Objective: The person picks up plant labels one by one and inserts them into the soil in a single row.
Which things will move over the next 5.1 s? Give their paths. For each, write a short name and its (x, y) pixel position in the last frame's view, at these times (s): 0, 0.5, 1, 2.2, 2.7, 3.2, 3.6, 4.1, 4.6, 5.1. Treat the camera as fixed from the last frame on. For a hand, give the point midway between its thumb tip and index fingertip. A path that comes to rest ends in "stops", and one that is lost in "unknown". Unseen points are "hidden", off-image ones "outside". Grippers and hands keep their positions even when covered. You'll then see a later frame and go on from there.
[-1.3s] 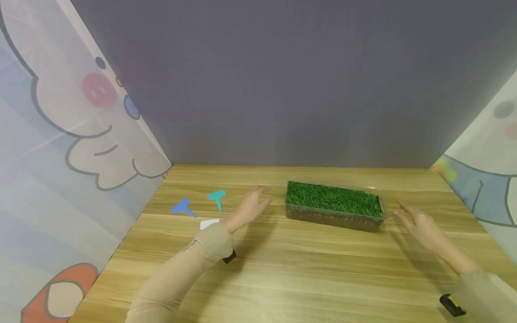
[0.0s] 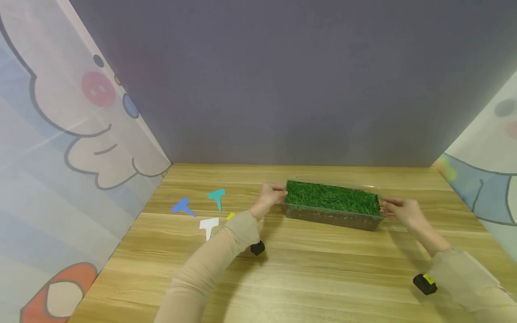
yellow T-shaped plant label: (231, 216) (231, 216) (231, 216) (231, 216) (231, 216) (231, 216) (231, 216) (231, 216) (231, 216) (276, 191)
left hand: (287, 191) (286, 192) (285, 192) (284, 194) (284, 196) (284, 196) (281, 195) (269, 193) (267, 198) (268, 203)

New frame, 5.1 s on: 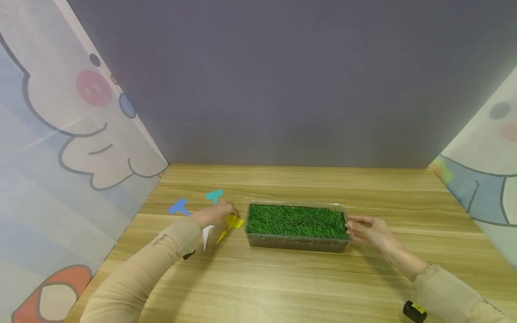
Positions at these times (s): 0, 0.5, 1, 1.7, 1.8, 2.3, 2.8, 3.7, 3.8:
yellow T-shaped plant label: (233, 223) (234, 223) (233, 222) (233, 221) (231, 219) (233, 212) (233, 201) (242, 190) (247, 189)
left hand: (230, 228) (230, 228) (230, 227) (230, 226) (231, 225) (233, 215) (234, 203) (243, 190) (249, 189)

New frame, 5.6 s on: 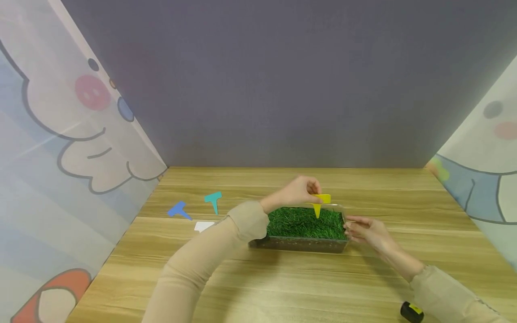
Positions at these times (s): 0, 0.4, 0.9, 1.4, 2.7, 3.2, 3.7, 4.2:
yellow T-shaped plant label: (319, 201) (326, 207) (330, 211) (330, 214) (331, 219) stops
left hand: (324, 203) (332, 209) (336, 213) (336, 216) (337, 222) (340, 219) (322, 208) (298, 203)

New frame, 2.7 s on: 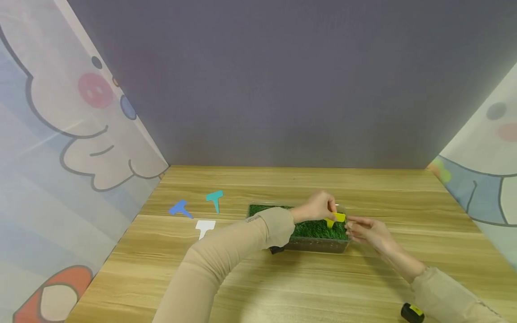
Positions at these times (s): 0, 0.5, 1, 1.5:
left hand: (338, 222) (341, 219) (324, 208) (299, 203)

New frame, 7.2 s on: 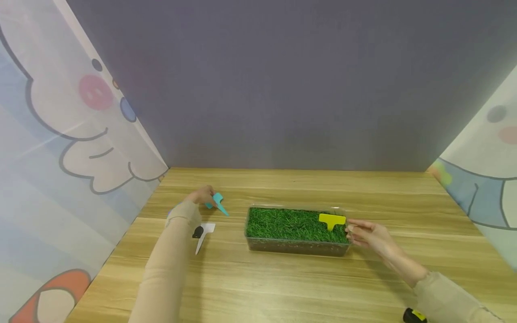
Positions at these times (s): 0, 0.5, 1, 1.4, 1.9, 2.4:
teal T-shaped plant label: (217, 200) (219, 199) (222, 197) (226, 196) (229, 191) (239, 187)
left hand: (213, 203) (214, 196) (218, 193) (223, 192) (228, 186) (238, 182)

